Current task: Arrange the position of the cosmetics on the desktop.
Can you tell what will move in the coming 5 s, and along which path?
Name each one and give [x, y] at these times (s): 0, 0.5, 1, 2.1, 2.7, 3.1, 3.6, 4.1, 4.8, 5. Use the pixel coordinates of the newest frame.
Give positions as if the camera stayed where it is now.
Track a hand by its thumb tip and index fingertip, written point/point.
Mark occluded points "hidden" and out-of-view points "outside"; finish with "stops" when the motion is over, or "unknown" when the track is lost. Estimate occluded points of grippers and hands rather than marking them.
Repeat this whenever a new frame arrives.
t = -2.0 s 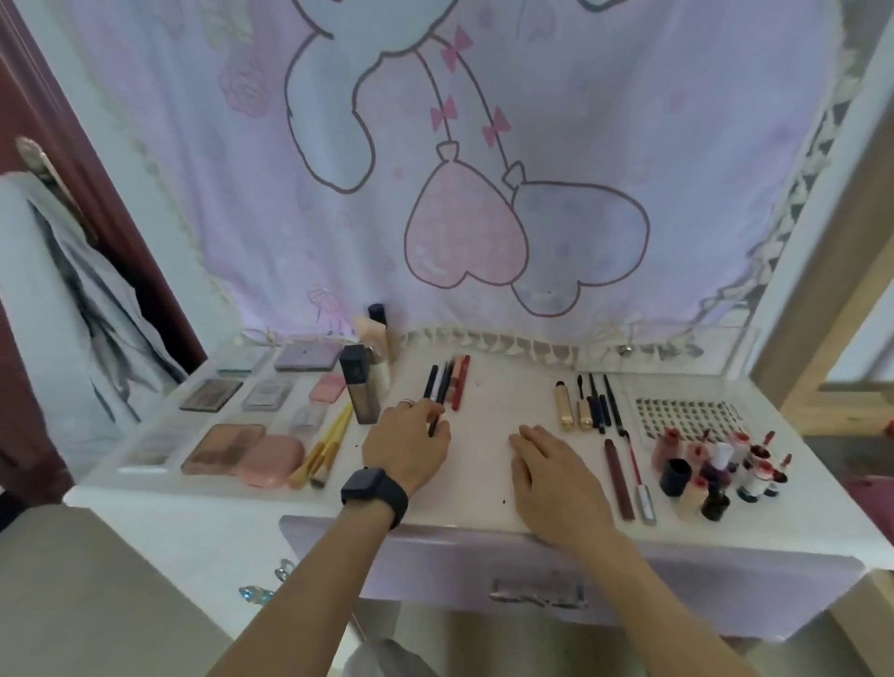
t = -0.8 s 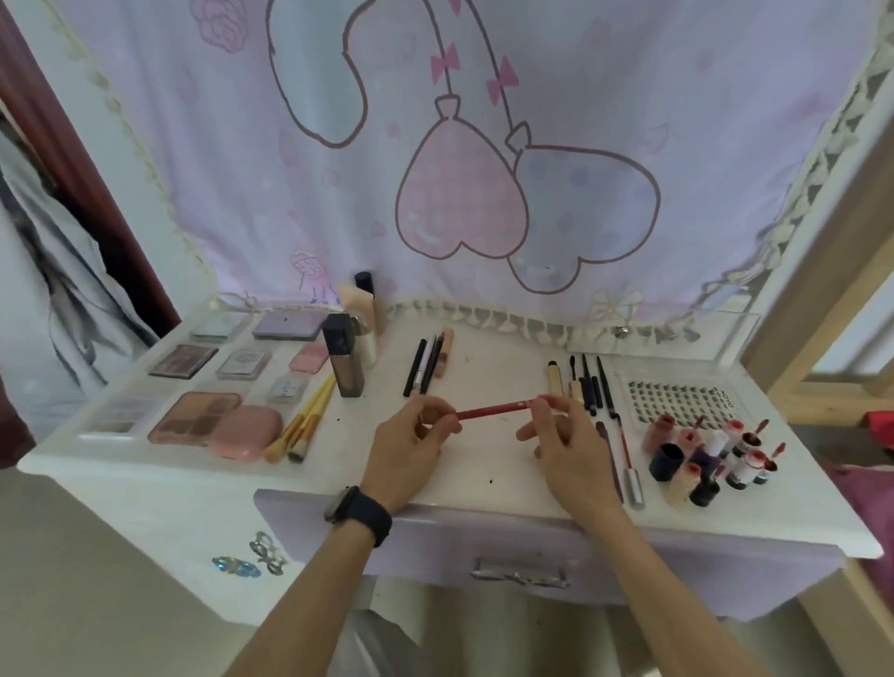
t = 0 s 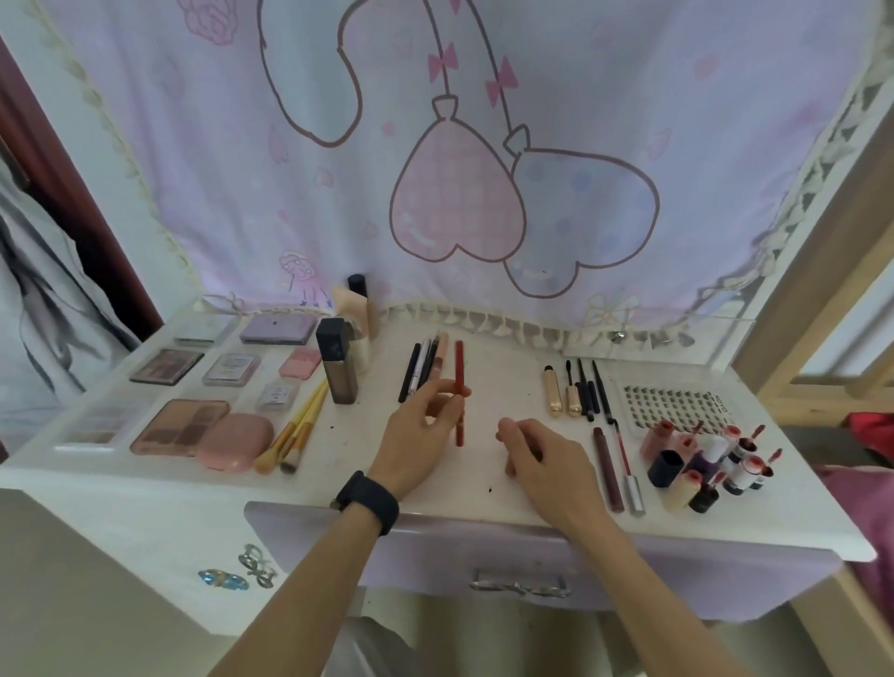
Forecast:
red eyeliner pen: [460, 391] [488, 431] [452, 417] [475, 397] [510, 405] [523, 387] [519, 385] [517, 385] [532, 374] [538, 378]
small red eyeliner cap: hidden hidden [524, 435] [549, 442] [555, 406] [569, 395] [527, 385] [530, 396] [539, 398] [541, 401]
left hand: [460, 396]/[470, 388] [467, 431]/[470, 421] [434, 403]/[430, 447] [459, 409]/[464, 406] [516, 395]/[505, 394] [533, 378]/[517, 386] [513, 403]/[509, 382] [519, 407]/[515, 382] [538, 405]/[538, 384] [534, 406]/[538, 389]
right hand: [504, 419]/[496, 442] [511, 408]/[520, 460] [532, 414]/[541, 462] [545, 451]/[545, 445] [558, 410]/[557, 400] [571, 399]/[570, 386] [543, 381]/[537, 385] [529, 438]/[525, 433] [526, 476]/[521, 455] [526, 478]/[520, 455]

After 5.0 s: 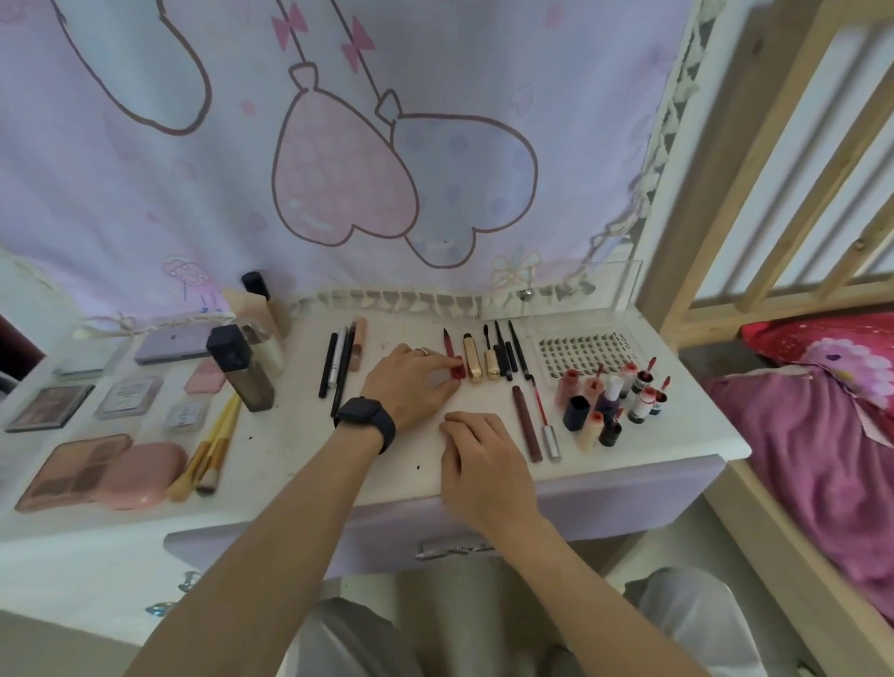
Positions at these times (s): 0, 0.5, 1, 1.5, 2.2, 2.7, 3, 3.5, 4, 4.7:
peach makeup tube: [358, 343] [358, 343] [358, 343] [360, 336] [384, 329] [414, 387] [382, 379] [420, 399] [402, 422] [397, 430]
left hand: [455, 376]/[458, 358] [457, 376]/[461, 355] [362, 368]/[356, 354] [368, 358]/[351, 350] [354, 344]/[356, 358] [367, 392]/[372, 382] [382, 379]/[393, 374] [396, 405]/[407, 394] [380, 396]/[380, 440] [380, 408]/[372, 455]
right hand: [453, 447]/[444, 426] [451, 447]/[445, 428] [449, 446]/[447, 421] [451, 444]/[446, 423] [442, 438]/[443, 414] [455, 378]/[445, 383] [418, 400]/[403, 418] [433, 372]/[429, 416] [432, 392]/[427, 437] [422, 404]/[421, 447]

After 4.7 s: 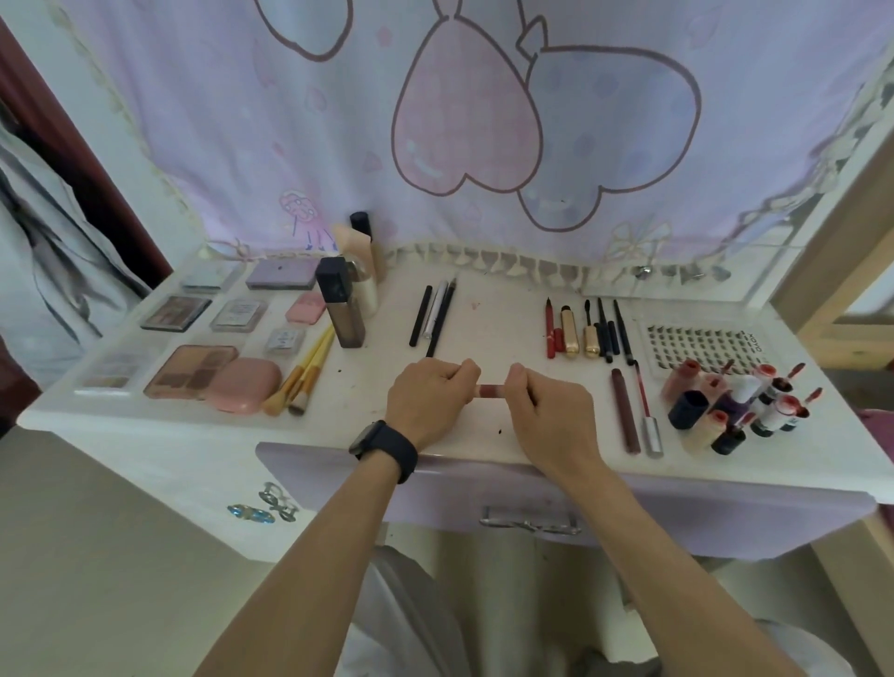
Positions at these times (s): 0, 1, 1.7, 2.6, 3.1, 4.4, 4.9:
peach makeup tube: [482, 391] [477, 361] [475, 362] [466, 359] [421, 326] [593, 410] [603, 406]
pink-brown applicator wand cap: hidden hidden [521, 360] [534, 354] [536, 334] [623, 437] [639, 433]
left hand: [469, 365]/[455, 410] [463, 350]/[469, 359] [459, 347]/[465, 359] [443, 337]/[452, 380] [395, 320]/[422, 365] [590, 409]/[543, 433] [591, 408]/[574, 401]
right hand: [517, 367]/[506, 412] [524, 342]/[514, 357] [527, 362]/[523, 358] [548, 356]/[540, 349] [558, 350]/[551, 348] [577, 447]/[592, 447] [588, 452]/[595, 437]

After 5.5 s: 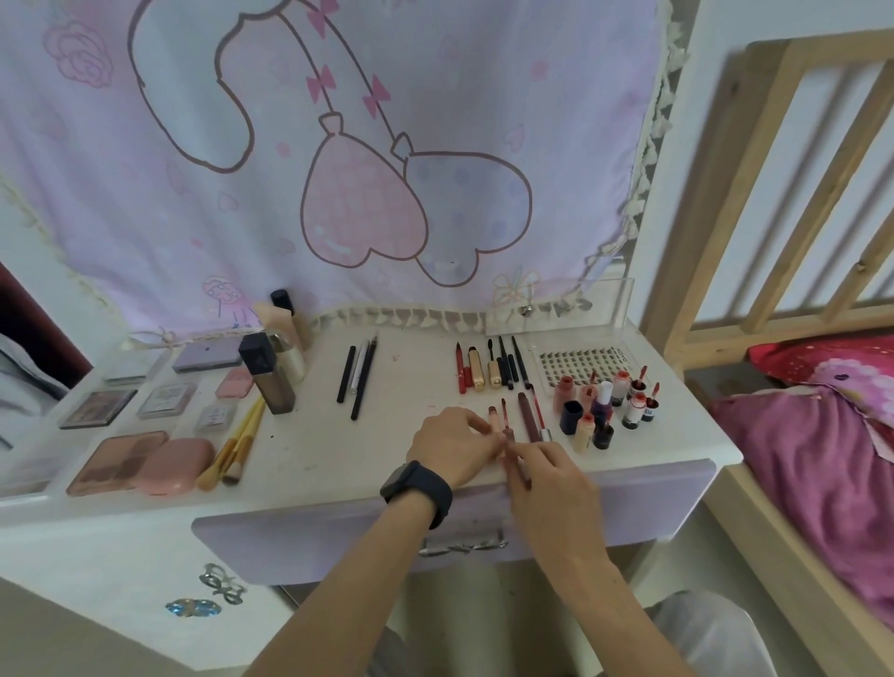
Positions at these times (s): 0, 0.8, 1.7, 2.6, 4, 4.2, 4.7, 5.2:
long black eyebrow pencil: [363, 380] [361, 363] [361, 369] [386, 411] [412, 474] [389, 452] [399, 416] [421, 384]
clear pencil cap: hidden hidden hidden hidden [527, 456] [550, 439] [469, 406] [464, 362]
left hand: [506, 427]/[493, 429] [369, 397]/[363, 392] [352, 398]/[347, 398] [322, 418]/[339, 422] [421, 466]/[402, 489] [392, 444]/[395, 474] [406, 397]/[419, 377] [431, 363]/[423, 360]
right hand: [506, 460]/[509, 450] [453, 443]/[443, 423] [448, 436]/[424, 393] [427, 412]/[425, 395] [534, 428]/[562, 503] [564, 421]/[584, 485] [478, 412]/[468, 416] [462, 366]/[460, 371]

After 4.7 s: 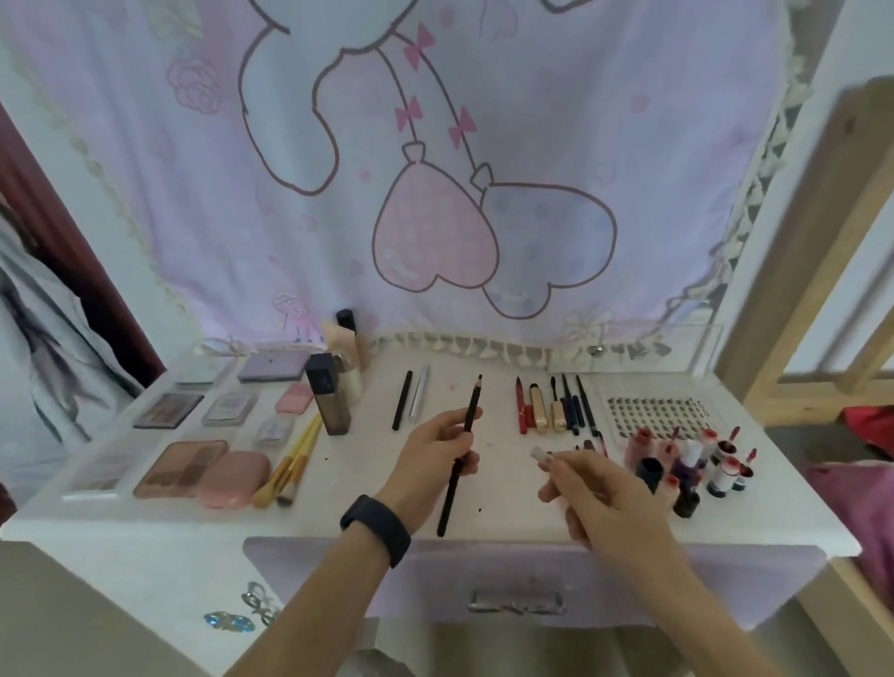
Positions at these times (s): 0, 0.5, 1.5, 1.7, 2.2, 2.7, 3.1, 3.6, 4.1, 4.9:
long black eyebrow pencil: [460, 455] [479, 418] [472, 406] [475, 407] [483, 405] [492, 404] stops
clear pencil cap: [542, 456] [532, 405] [498, 408] [496, 411] [507, 407] [505, 407] [508, 407] stops
silver mascara tube: [419, 394] [419, 394] [419, 394] [419, 394] [419, 394] [419, 394] [419, 394] [419, 394] [420, 390] [411, 440]
left hand: [467, 435]/[483, 415] [491, 398]/[481, 393] [469, 403]/[475, 392] [471, 407]/[479, 394] [484, 406]/[481, 398] [488, 407]/[487, 401] [488, 404]/[486, 402] [444, 407]/[447, 389] [422, 407]/[408, 409] [378, 435]/[382, 437]
right hand: [552, 465]/[539, 467] [530, 408]/[528, 414] [497, 393]/[504, 397] [494, 400]/[503, 406] [505, 414]/[498, 387] [498, 405]/[493, 399] [506, 408]/[499, 393] [498, 474]/[478, 442] [502, 539]/[498, 502] [497, 525]/[498, 494]

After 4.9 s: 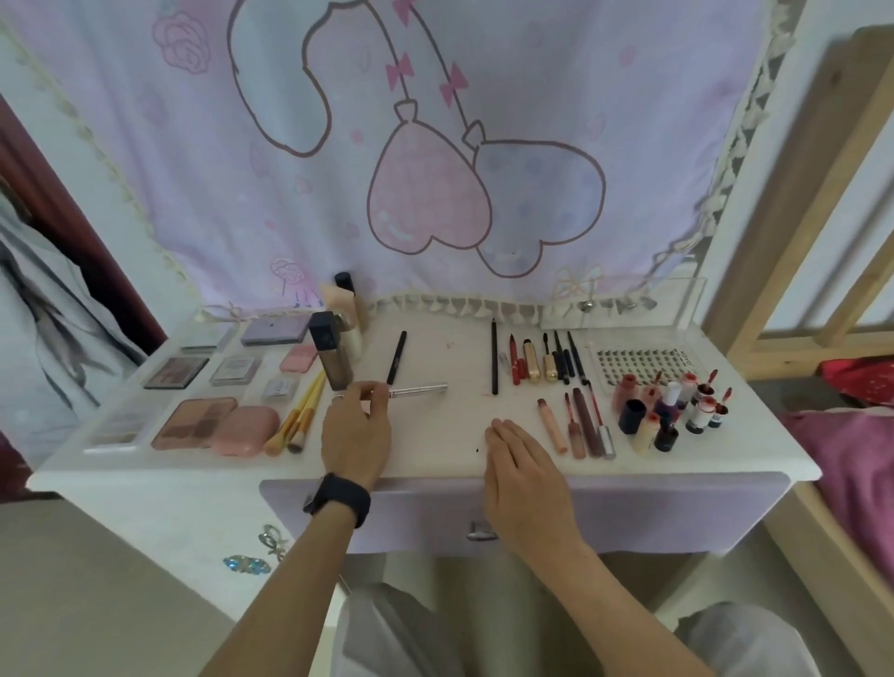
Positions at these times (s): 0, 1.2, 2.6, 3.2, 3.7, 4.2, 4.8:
silver mascara tube: [412, 391] [524, 449] [502, 475] [502, 465] [486, 463] [476, 462] [460, 458]
silver-handled mascara wand: hidden hidden [529, 472] [539, 461] [551, 455] [539, 459] [535, 457]
left hand: [381, 384]/[385, 387] [488, 414]/[474, 464] [477, 439]/[452, 495] [479, 433]/[454, 484] [468, 432]/[445, 483] [458, 428]/[436, 485] [444, 432]/[414, 471]
right hand: [494, 463]/[494, 437] [544, 418]/[569, 473] [543, 452]/[533, 471] [537, 460]/[534, 454] [562, 454]/[556, 447] [564, 468]/[545, 445] [569, 489]/[553, 455]

